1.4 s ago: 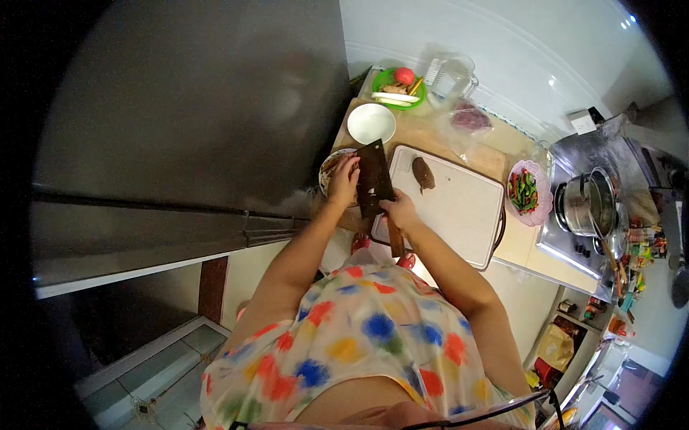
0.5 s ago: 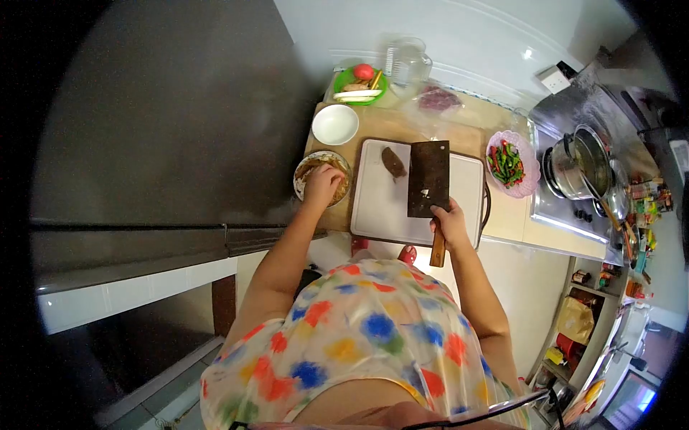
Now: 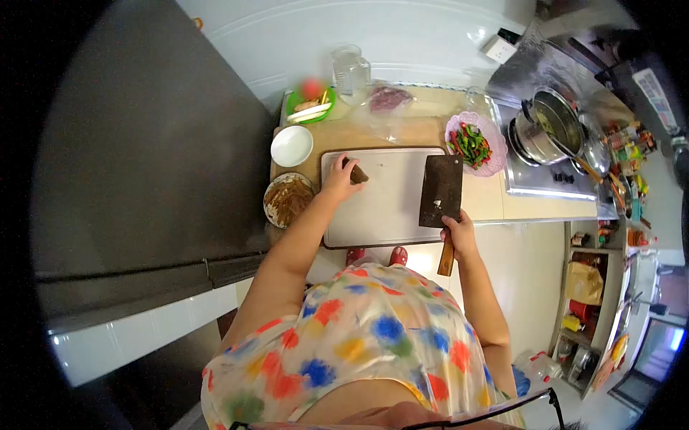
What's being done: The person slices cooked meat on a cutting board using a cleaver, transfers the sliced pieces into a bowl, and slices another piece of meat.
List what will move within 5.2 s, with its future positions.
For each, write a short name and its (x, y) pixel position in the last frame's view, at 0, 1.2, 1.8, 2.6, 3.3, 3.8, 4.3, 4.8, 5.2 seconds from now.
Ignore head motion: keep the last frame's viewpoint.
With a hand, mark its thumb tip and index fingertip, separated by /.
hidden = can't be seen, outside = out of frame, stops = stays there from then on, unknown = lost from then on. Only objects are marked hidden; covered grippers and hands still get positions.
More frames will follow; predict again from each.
cleaver with wooden handle: (442, 204) (399, 194) (397, 196) (398, 198) (384, 178) (397, 195) (387, 193) (401, 183) (399, 199)
dark brown piece of cooked meat: (355, 172) (387, 196) stops
left hand: (361, 186)/(356, 161) (386, 211)/(390, 196) (386, 210)/(390, 198) (385, 213)/(389, 200) (385, 211)/(388, 197) (385, 212)/(388, 199) (386, 219)/(387, 201) (384, 213)/(387, 198) (385, 211)/(388, 198)
right hand: (443, 217)/(446, 210) (416, 219)/(418, 213) (413, 219)/(414, 210) (414, 220)/(415, 206) (401, 199)/(401, 190) (413, 213)/(413, 206) (402, 217)/(402, 207) (409, 205)/(411, 194) (412, 222)/(414, 212)

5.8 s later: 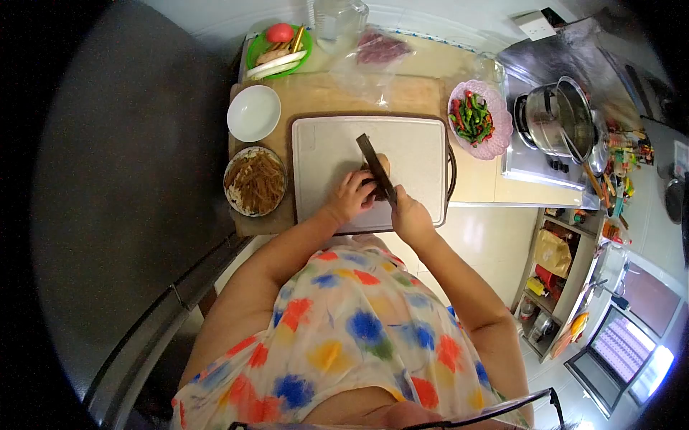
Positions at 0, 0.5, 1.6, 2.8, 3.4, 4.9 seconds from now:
cleaver with wooden handle: (381, 176) (381, 174) (388, 188) (385, 185) (394, 200) (377, 169)
right hand: (398, 206)/(398, 189) (398, 204)/(399, 193) (402, 215)/(403, 202) (399, 212)/(400, 201) (403, 226)/(410, 212) (392, 197)/(394, 182)

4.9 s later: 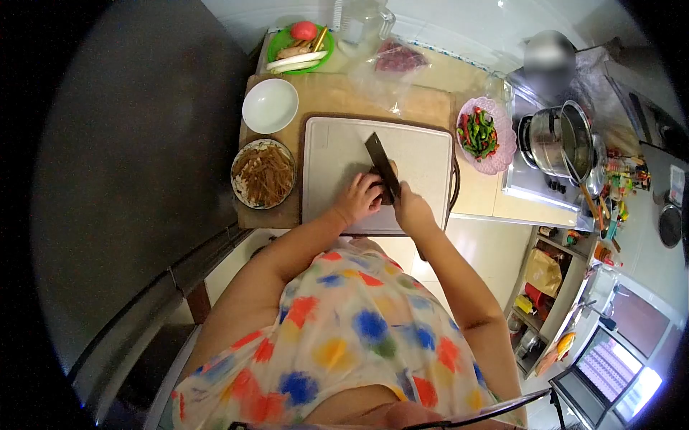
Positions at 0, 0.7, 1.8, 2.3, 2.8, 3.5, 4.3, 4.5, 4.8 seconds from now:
cleaver with wooden handle: (386, 173) (414, 189) (396, 192) (397, 191) (388, 168) (392, 186) (391, 187) (381, 172) (394, 177)
right hand: (399, 201)/(402, 187) (413, 201)/(416, 194) (404, 218)/(410, 209) (406, 217)/(411, 207) (400, 195)/(408, 162) (401, 211)/(405, 198) (402, 213)/(408, 185) (394, 200)/(403, 170) (400, 199)/(407, 181)

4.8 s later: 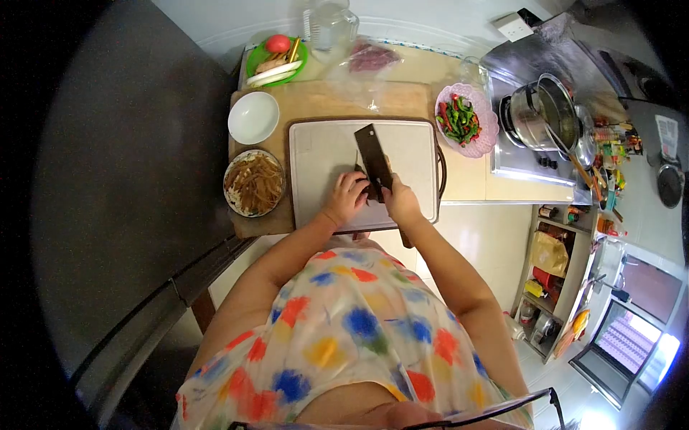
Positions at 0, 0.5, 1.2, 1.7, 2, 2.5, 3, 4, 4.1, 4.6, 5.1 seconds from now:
cleaver with wooden handle: (378, 170) (388, 179) (380, 186) (369, 164) (373, 178) (364, 162) (364, 173) (382, 171) (379, 172) (362, 168) (379, 172)
right hand: (386, 190)/(391, 173) (396, 201)/(403, 189) (394, 211)/(400, 191) (380, 188)/(387, 159) (386, 202)/(390, 177) (379, 184)/(377, 160) (383, 200)/(384, 185) (390, 193)/(399, 182) (390, 195)/(396, 183) (378, 191)/(378, 166) (387, 193)/(395, 185)

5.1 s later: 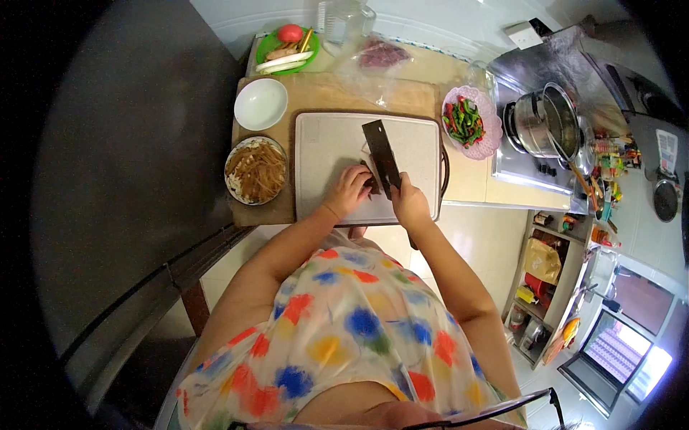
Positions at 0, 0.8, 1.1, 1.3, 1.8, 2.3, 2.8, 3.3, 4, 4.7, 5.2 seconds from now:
cleaver with wooden handle: (385, 167) (382, 175) (378, 169) (375, 161) (369, 159) (367, 163) (379, 165) (432, 200) (407, 169) (401, 161) (405, 164)
dark brown piece of cooked meat: (370, 180) (370, 179) (369, 179) (368, 181) (368, 181) (367, 183) (363, 179) (355, 164) (343, 142) stops
left hand: (367, 189)/(368, 175) (367, 189)/(370, 176) (367, 189)/(369, 176) (365, 190)/(367, 175) (365, 189)/(367, 176) (364, 190)/(366, 175) (354, 188)/(362, 178) (356, 152)/(371, 146) (377, 184)/(390, 178) (381, 185)/(391, 176) (382, 186)/(393, 175)
right hand: (392, 187)/(400, 180) (393, 201)/(400, 188) (391, 193)/(396, 177) (386, 181)/(391, 164) (383, 184)/(386, 172) (382, 189)/(385, 173) (386, 180)/(391, 165) (427, 208)/(434, 203) (415, 199)/(416, 186) (405, 195)/(410, 187) (412, 192)/(415, 185)

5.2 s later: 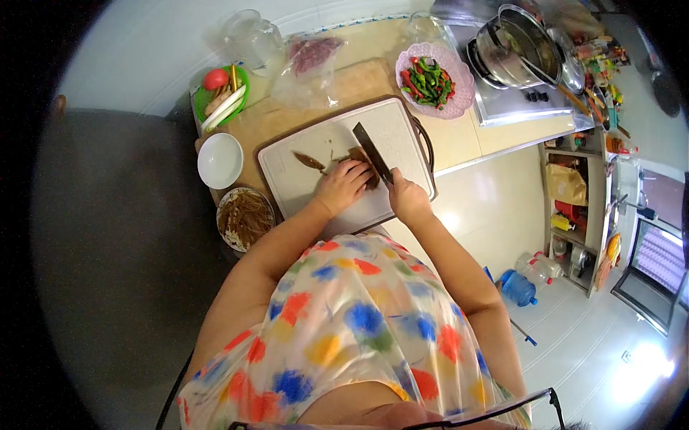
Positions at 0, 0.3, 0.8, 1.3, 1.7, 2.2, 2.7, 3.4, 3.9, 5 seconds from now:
cleaver with wooden handle: (377, 159) (368, 154) (376, 158) (368, 152) (374, 158) (363, 149) (373, 158) (373, 151) (371, 161) (371, 161)
right hand: (394, 185)/(395, 176) (386, 186)/(387, 173) (391, 182)/(394, 175) (382, 179)/(386, 172) (388, 182)/(393, 171) (381, 177)/(384, 165) (387, 179)/(392, 168) (383, 173)/(389, 162) (389, 185)/(392, 176) (385, 184)/(391, 170)

